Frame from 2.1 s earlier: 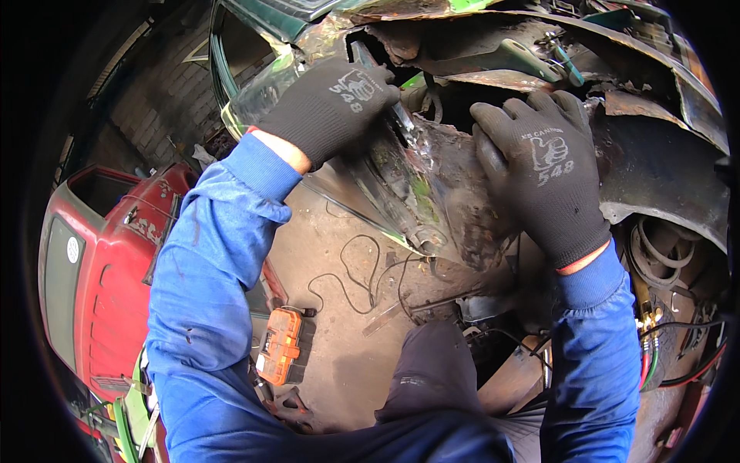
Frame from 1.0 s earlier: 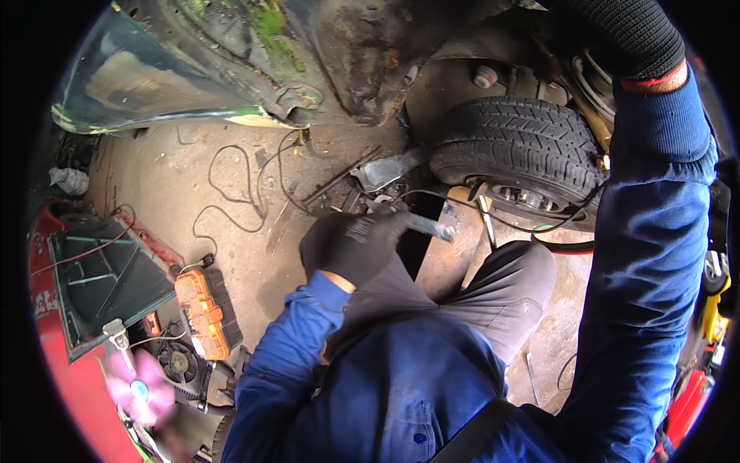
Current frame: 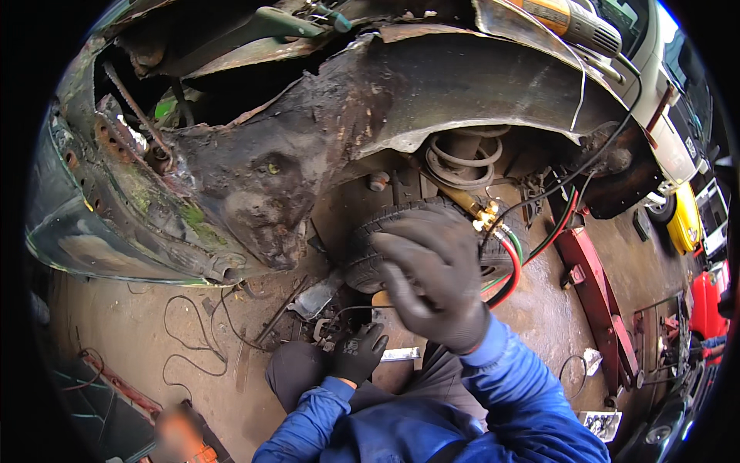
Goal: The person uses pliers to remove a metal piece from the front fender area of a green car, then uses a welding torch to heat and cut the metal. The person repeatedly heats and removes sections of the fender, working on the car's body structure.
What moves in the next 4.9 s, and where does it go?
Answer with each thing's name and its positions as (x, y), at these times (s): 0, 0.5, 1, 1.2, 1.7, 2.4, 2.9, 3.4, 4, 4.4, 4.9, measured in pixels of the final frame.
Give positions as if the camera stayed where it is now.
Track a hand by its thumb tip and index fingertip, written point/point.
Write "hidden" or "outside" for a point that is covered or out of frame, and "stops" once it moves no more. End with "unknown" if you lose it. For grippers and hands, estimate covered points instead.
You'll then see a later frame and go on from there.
brass welding torch with red and green hoses: (461, 199) (469, 197) (476, 209) (498, 228) (532, 277) (607, 298) (622, 354) (493, 443) (473, 431) (474, 402) (451, 400)
left hand: (385, 340)/(382, 329) (471, 275)/(462, 233) (489, 245)/(483, 224) (482, 251)/(475, 241) (494, 300)/(470, 282) (349, 390)/(332, 360) (270, 439)/(267, 428) outside (333, 439)/(326, 440) (310, 415)/(303, 404) (310, 390)/(309, 389)
right hand: (395, 268)/(390, 235) (493, 222)/(501, 209) (493, 217)/(493, 217) (529, 237)/(527, 245) (559, 291)/(556, 300) (623, 323)/(616, 328) (638, 370)/(631, 378) (539, 432)/(534, 436) (512, 428)/(514, 423) (505, 401)/(504, 396) (478, 407)/(478, 402)

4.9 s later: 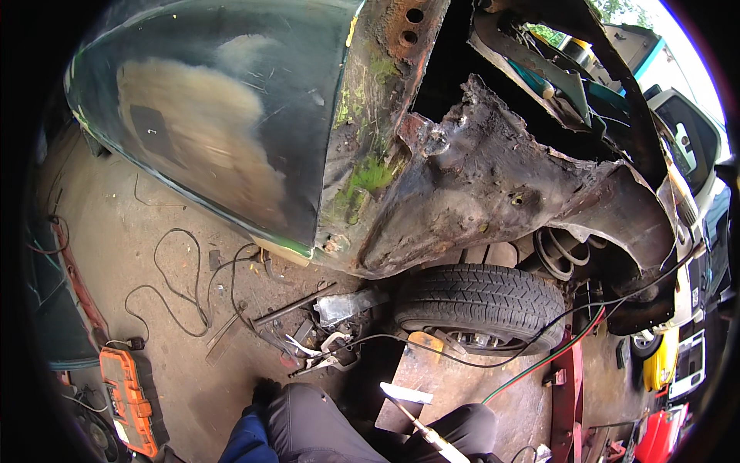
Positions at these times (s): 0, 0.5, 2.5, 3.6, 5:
green lighter: hidden hidden hidden (322, 413) (309, 430)

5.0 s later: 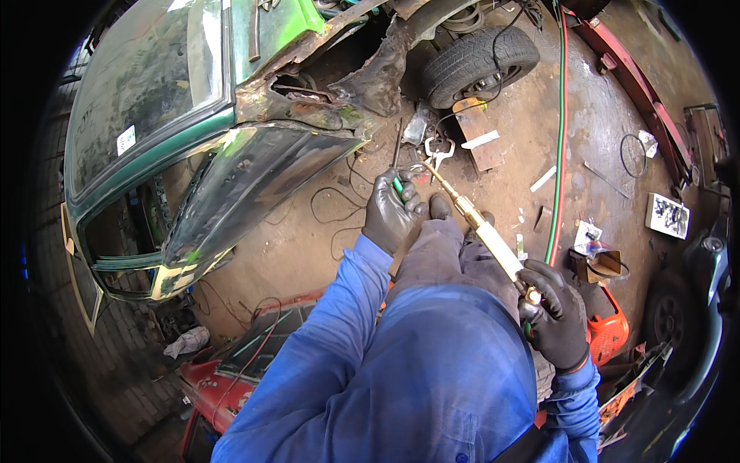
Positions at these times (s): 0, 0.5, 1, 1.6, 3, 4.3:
brass welding torch with red and green hoses: (497, 249) (494, 253) (503, 245) (499, 245) (498, 250) (402, 212)
green lighter: (398, 185) (396, 182) (402, 181) (436, 222) hidden hidden
left hand: (388, 169)/(408, 178) (384, 161)/(402, 173) (388, 162)/(409, 179) (432, 196)/(447, 210) (490, 220)/(491, 226) (403, 181)/(402, 192)
right hand: (519, 308)/(524, 278) (523, 306)/(521, 280) (535, 300)/(529, 280) (530, 305)/(527, 273) (529, 289)/(515, 288) (423, 260)/(408, 257)

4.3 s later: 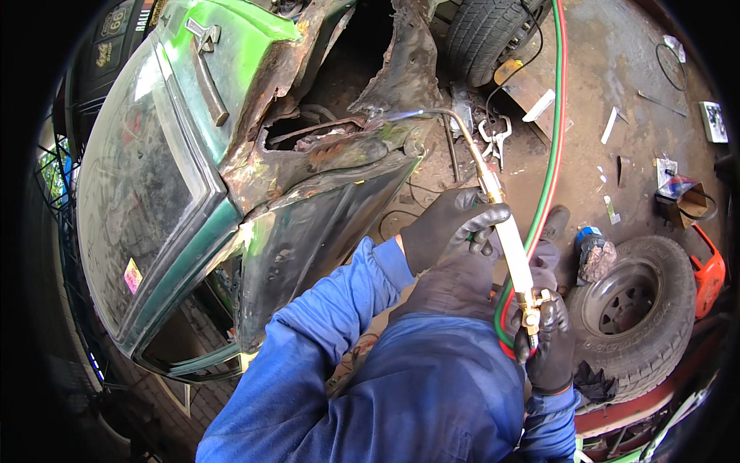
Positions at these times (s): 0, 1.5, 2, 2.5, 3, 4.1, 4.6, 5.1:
brass welding torch with red and green hoses: (512, 249) (469, 231) stops
left hand: (504, 209)/(505, 222) (452, 185)/(443, 203) (452, 182)/(443, 200) (452, 182)/(445, 198) (451, 182)/(444, 199) (448, 182)/(442, 203) stops
right hand: (552, 303)/(530, 299) (524, 280)/(501, 278) stops

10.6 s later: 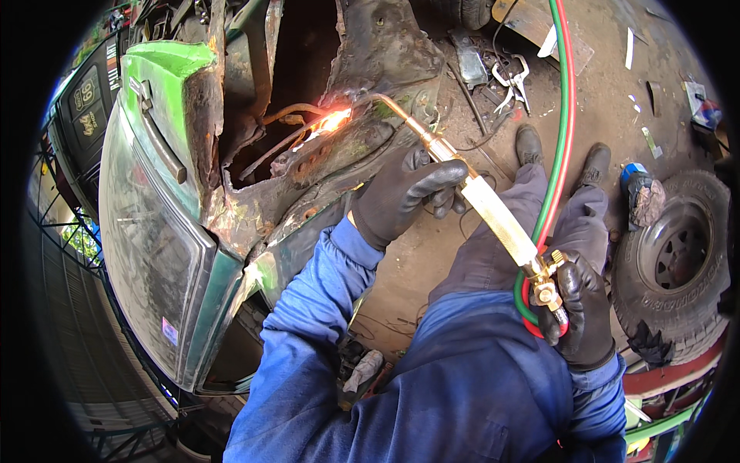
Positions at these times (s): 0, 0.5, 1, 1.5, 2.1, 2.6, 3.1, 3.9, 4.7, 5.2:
brass welding torch with red and green hoses: (498, 219) (496, 221) (495, 220) (495, 221) (496, 225) (487, 227) (474, 234) (473, 239) stops
left hand: (454, 165)/(458, 181) (454, 169)/(459, 183) (453, 170)/(458, 180) (451, 171)/(456, 185) (455, 176)/(458, 190) (457, 181)/(453, 199) (452, 191)/(452, 202) (450, 200)/(449, 207) stops
right hand: (572, 260)/(545, 270) (570, 263)/(543, 271) (567, 266)/(543, 269) (568, 264)/(541, 269) (564, 269)/(541, 270) (549, 273)/(528, 273) (529, 283)/(508, 284) (526, 288)/(508, 285) (521, 286)/(507, 279) (519, 286)/(507, 279)

